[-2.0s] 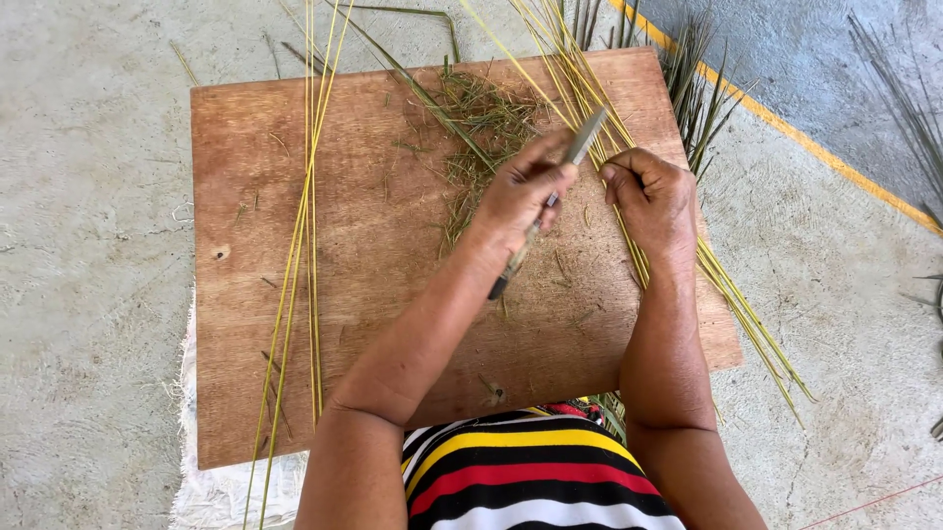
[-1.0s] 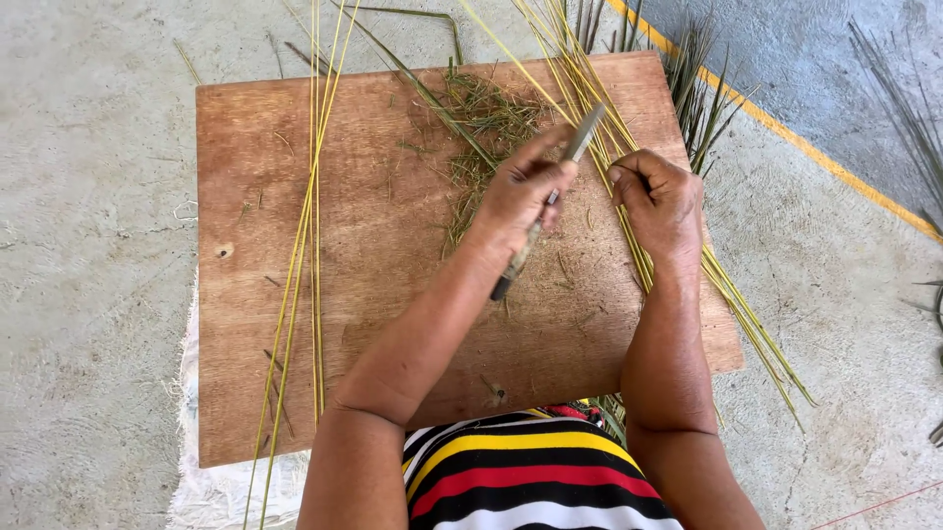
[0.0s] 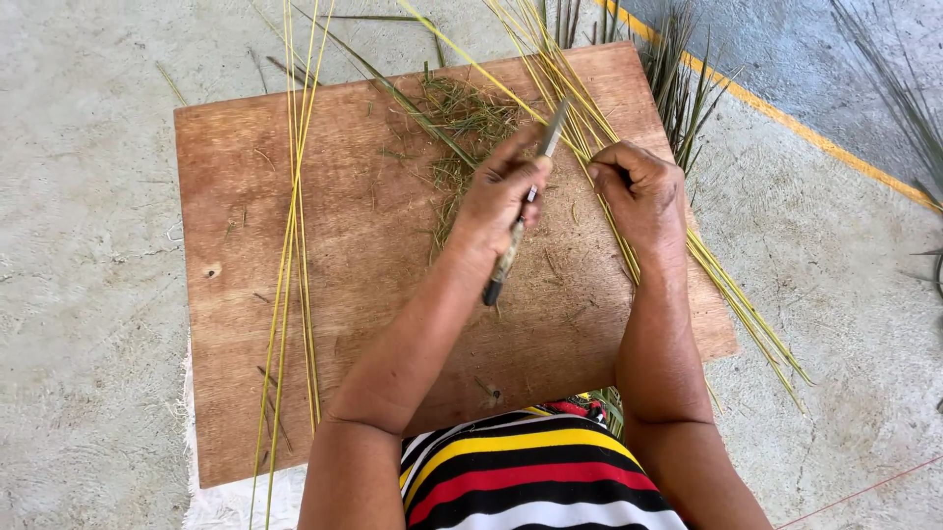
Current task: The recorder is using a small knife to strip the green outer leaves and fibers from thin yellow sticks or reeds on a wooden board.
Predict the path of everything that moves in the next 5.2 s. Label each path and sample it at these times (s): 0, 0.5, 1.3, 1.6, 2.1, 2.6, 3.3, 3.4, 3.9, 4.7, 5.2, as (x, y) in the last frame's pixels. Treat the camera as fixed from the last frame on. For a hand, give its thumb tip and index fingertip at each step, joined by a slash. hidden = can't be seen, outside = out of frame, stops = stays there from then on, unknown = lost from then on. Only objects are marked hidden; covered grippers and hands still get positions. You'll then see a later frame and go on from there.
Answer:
small knife: (529, 199) (542, 209) (544, 216) (518, 193) (534, 202) (533, 203) (564, 225) (553, 217) (535, 202) (554, 215) (562, 225)
thin yellow reed: (494, 79) (501, 83) (505, 84) (504, 87) (521, 85) (524, 89) (538, 92) (533, 93) (527, 96) (540, 94) (549, 96)
left hand: (543, 167)/(540, 132) (560, 180)/(555, 141) (565, 183)/(560, 141) (532, 159)/(528, 119) (552, 174)/(553, 130) (551, 173)/(549, 130) (584, 198)/(587, 158) (574, 189)/(576, 149) (551, 172)/(553, 132) (575, 188)/(574, 143) (582, 200)/(589, 160)
right hand: (592, 163)/(592, 165) (593, 164)/(591, 167) (589, 171)/(592, 175) (593, 171)/(593, 181) (598, 168)/(590, 178) (594, 171)/(587, 184) (602, 168)/(601, 172) (600, 171)/(600, 178) (595, 171)/(591, 180) (597, 170)/(592, 177) (604, 161)/(595, 169)

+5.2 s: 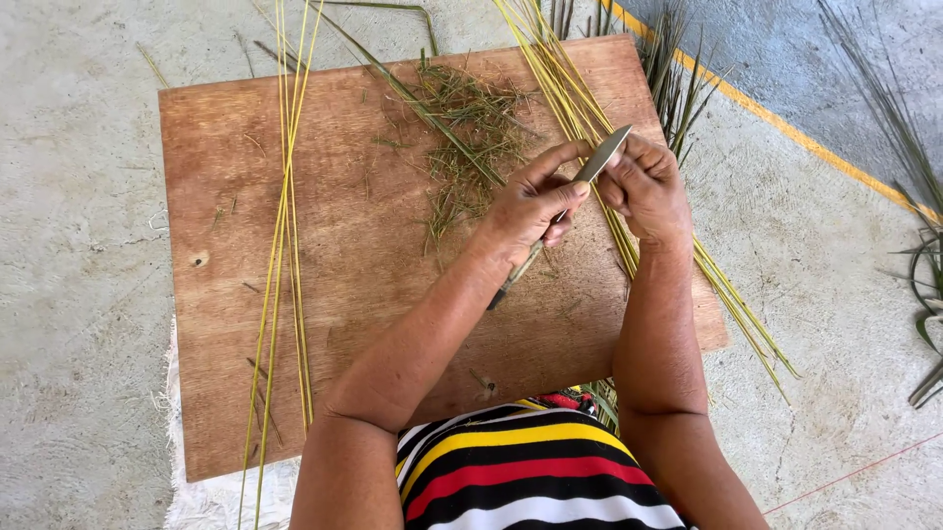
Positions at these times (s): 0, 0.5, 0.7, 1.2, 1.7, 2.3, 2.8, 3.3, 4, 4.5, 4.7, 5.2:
small knife: (561, 216) (576, 272) (579, 279) (577, 288) (576, 285) (583, 287) (572, 274) (534, 222) (517, 232) (466, 162) (448, 120) (309, 212)
thin yellow reed: (551, 82) (589, 127) (592, 125) (576, 127) (573, 133) (559, 133) (594, 142) (565, 133) (542, 130) (524, 136) (478, 170) (338, 166)
left hand: (583, 191)/(590, 150) (609, 241)/(629, 214) (614, 246)/(636, 226) (607, 253)/(631, 245) (603, 260)/(638, 250) (614, 255)/(628, 267) (608, 281)/(607, 270) (559, 208)/(563, 196) (574, 234)/(547, 222) (502, 126)/(496, 143) (484, 85)/(463, 59) (342, 174)/(334, 155)
right hand: (606, 152)/(597, 160) (615, 145)/(599, 172) (624, 144)/(612, 173) (599, 147)/(592, 173) (594, 147)/(586, 174) (585, 156)/(580, 176) (594, 131)/(593, 151) (570, 125)/(566, 144) (548, 114)/(538, 138) (529, 156)/(518, 174) (479, 213)/(474, 231) (643, 171)/(642, 172)

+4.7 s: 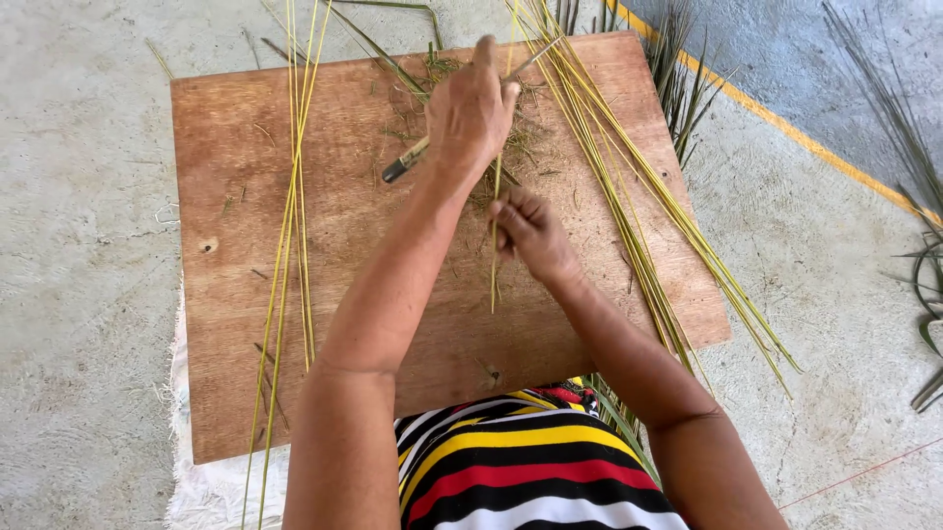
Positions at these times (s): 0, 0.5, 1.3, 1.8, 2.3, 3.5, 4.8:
small knife: (471, 110) (335, 193) (478, 187) (564, 211) (551, 200) (523, 180) (521, 188)
thin yellow reed: (500, 159) (365, 151) hidden hidden hidden hidden hidden
thin yellow reed: hidden (609, 113) (607, 110) (581, 101) (548, 87) (519, 77) (503, 74)
left hand: (509, 77)/(489, 51) (368, 158)/(362, 139) (519, 144)/(523, 137) (593, 204)/(598, 172) (576, 186)/(581, 154) (544, 149)/(543, 121) (543, 156)/(541, 130)
right hand: (499, 200)/(493, 218) (660, 167)/(659, 168) (652, 183)/(659, 178) (627, 189)/(617, 202) (611, 196)/(601, 206) (586, 173)/(584, 184) (587, 173)/(585, 183)

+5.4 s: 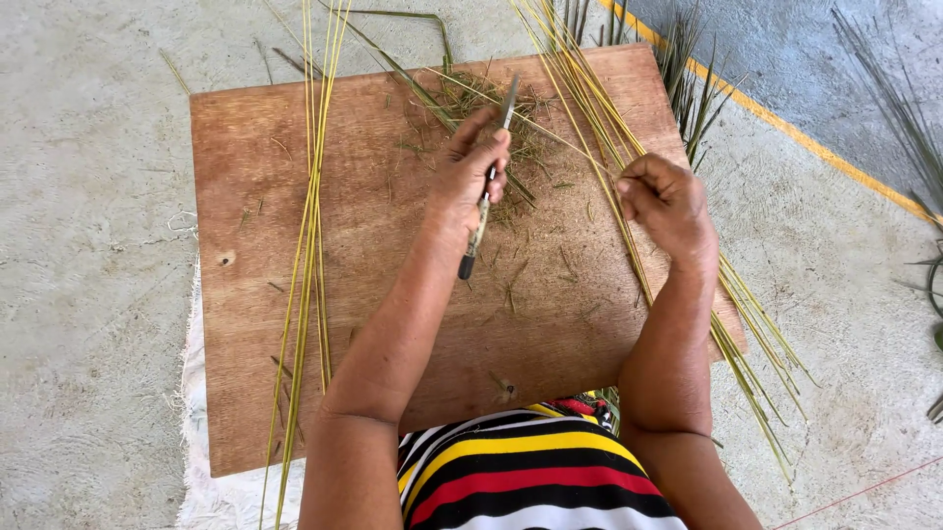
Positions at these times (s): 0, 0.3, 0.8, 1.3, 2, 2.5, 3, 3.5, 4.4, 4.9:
small knife: (489, 175) (478, 172) (560, 220) (556, 220) (514, 197) (521, 209) (533, 220) (537, 226) (529, 217) (527, 214)
thin yellow reed: (516, 115) (539, 120) (537, 95) (546, 104) (533, 118) (532, 124) (531, 116) (534, 118) (530, 115) (519, 110)
left hand: (505, 140)/(502, 112) (488, 135)/(486, 110) (581, 199)/(585, 165) (578, 197)/(580, 162) (537, 163)/(538, 130) (545, 171)/(543, 142) (556, 182)/(556, 153) (563, 190)/(562, 160) (554, 179)/(551, 148) (550, 175)/(545, 145)
right hand: (623, 180)/(619, 189) (673, 175)/(669, 182) (606, 175)/(598, 184) (598, 174)/(593, 181) (592, 185)/(590, 196) (587, 182)/(584, 191) (587, 179)/(588, 189) stops

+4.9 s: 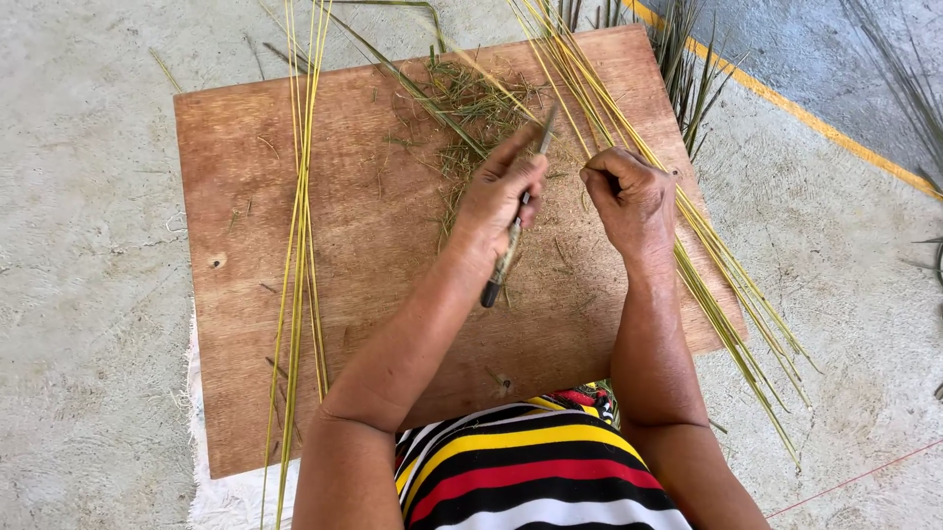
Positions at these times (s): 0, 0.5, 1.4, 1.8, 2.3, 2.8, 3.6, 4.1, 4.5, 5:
small knife: (522, 205) (529, 212) (529, 207) (526, 203) (513, 193) (507, 196) (540, 221) (550, 223) stops
thin yellow reed: (510, 97) (514, 97) (499, 85) (502, 84) (480, 71) (468, 68) (488, 67) (501, 70) (513, 77) (519, 77)
left hand: (543, 164)/(538, 133) (553, 174)/(547, 140) (554, 172)/(548, 138) (552, 169)/(548, 133) (535, 158)/(529, 121) (526, 159)/(519, 125) (562, 187)/(562, 152) (573, 191)/(572, 157) (578, 196)/(575, 159) (579, 197)/(575, 157)

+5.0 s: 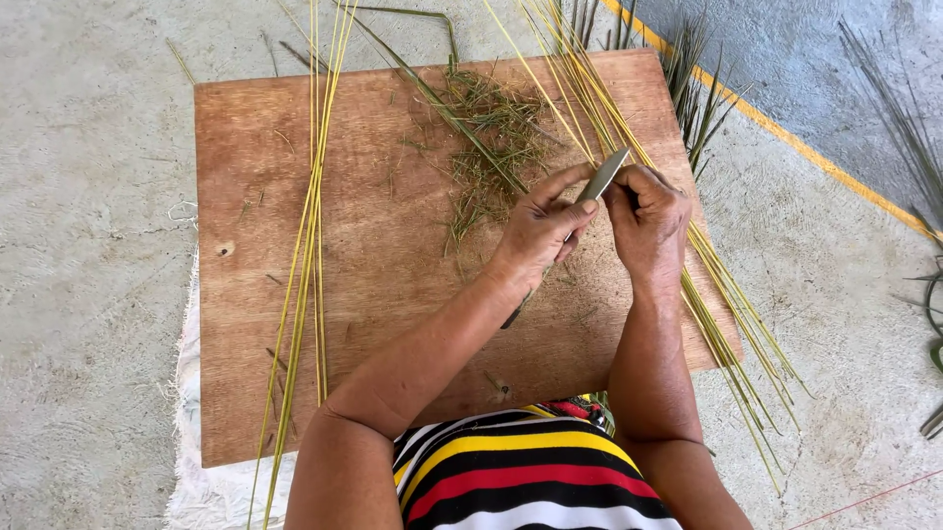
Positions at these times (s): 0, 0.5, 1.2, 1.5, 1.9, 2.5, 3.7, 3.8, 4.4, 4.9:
small knife: (567, 236) (569, 234) (541, 210) (561, 234) (521, 194) (551, 222) (548, 224) (526, 205) (532, 216) (557, 242)
thin yellow reed: (539, 88) (546, 88) (519, 85) (528, 80) (500, 80) (515, 82) (520, 95) (506, 97) (514, 92) (558, 96)
left hand: (592, 207)/(589, 168) (591, 205)/(588, 164) (565, 180)/(562, 145) (587, 202)/(584, 168) (542, 158)/(536, 121) (576, 193)/(573, 159) (574, 195)/(573, 165) (549, 176)/(547, 146) (555, 183)/(554, 144) (585, 207)/(595, 171)
right hand: (608, 180)/(608, 184) (610, 180)/(610, 184) (609, 189)/(609, 192) (603, 184)/(603, 190) (599, 187)/(601, 192) (598, 183)/(597, 186) (604, 190)/(606, 195) (602, 194)/(604, 198) (595, 201)/(597, 207) (607, 196)/(609, 203)

